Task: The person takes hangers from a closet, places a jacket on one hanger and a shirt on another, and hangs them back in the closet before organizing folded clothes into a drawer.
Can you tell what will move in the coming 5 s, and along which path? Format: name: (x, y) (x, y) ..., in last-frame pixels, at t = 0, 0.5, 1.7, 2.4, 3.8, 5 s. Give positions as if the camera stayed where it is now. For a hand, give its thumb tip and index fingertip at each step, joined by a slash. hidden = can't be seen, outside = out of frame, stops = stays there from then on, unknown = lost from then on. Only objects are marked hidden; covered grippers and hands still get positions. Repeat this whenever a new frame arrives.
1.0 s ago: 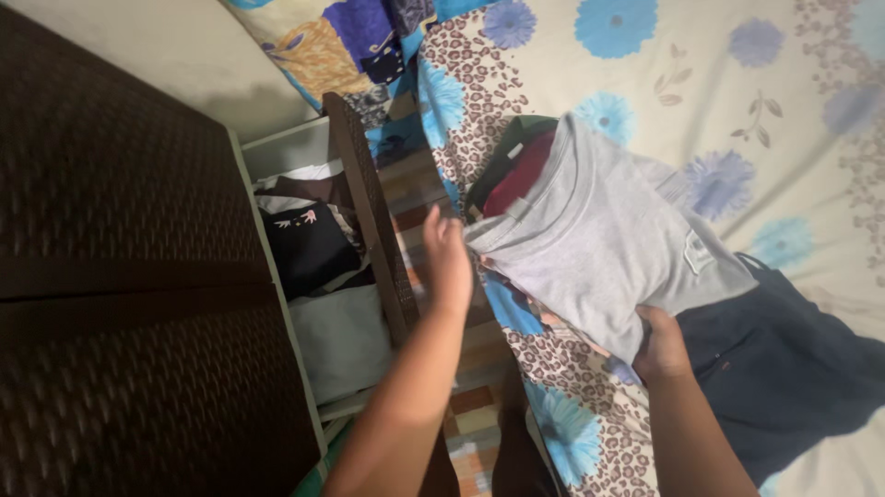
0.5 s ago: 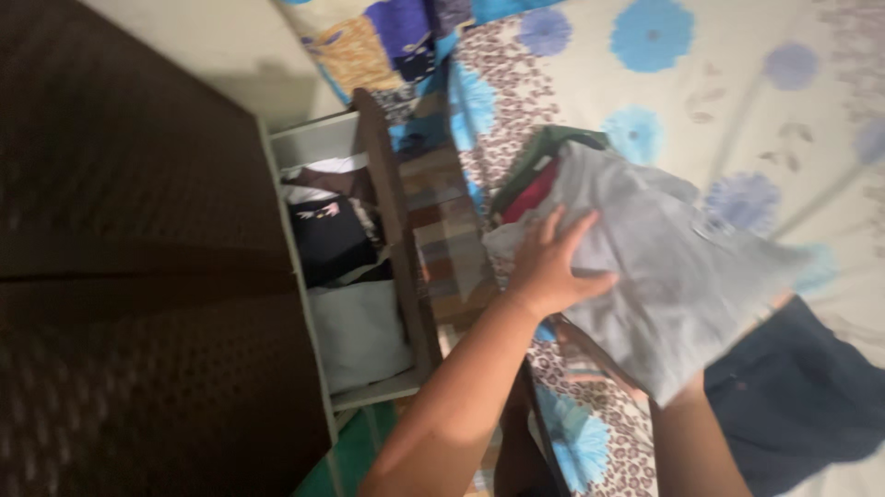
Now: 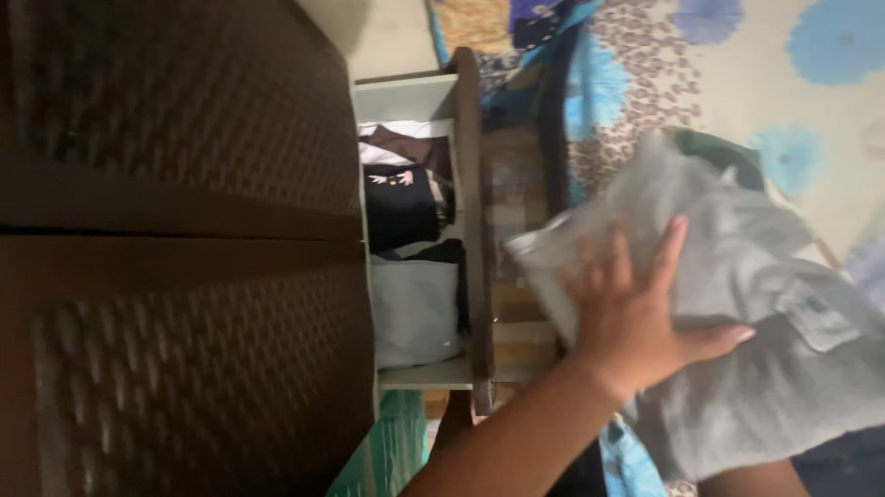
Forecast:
folded clothes stack with gray shirt on top: (705, 318) (444, 306) (437, 311) (379, 304) stops
folded clothes stack with tan-and-white striped shirt on top: (722, 159) (722, 159) (722, 159) (685, 269) (386, 145) (347, 114)
plastic drawer with brown front: (423, 235) (423, 235) (423, 235) (423, 235) (423, 235) (383, 194)
left hand: (737, 334)/(666, 221) (453, 339)/(421, 271) (449, 346)/(433, 300) (667, 289)/(644, 270) (364, 191)/(379, 184) (422, 151)/(417, 131)
right hand: (748, 319)/(692, 292) (442, 235)/(414, 235) (434, 327)/(457, 310) (718, 276)/(713, 248) (351, 100)/(341, 72) (425, 200)/(426, 191)

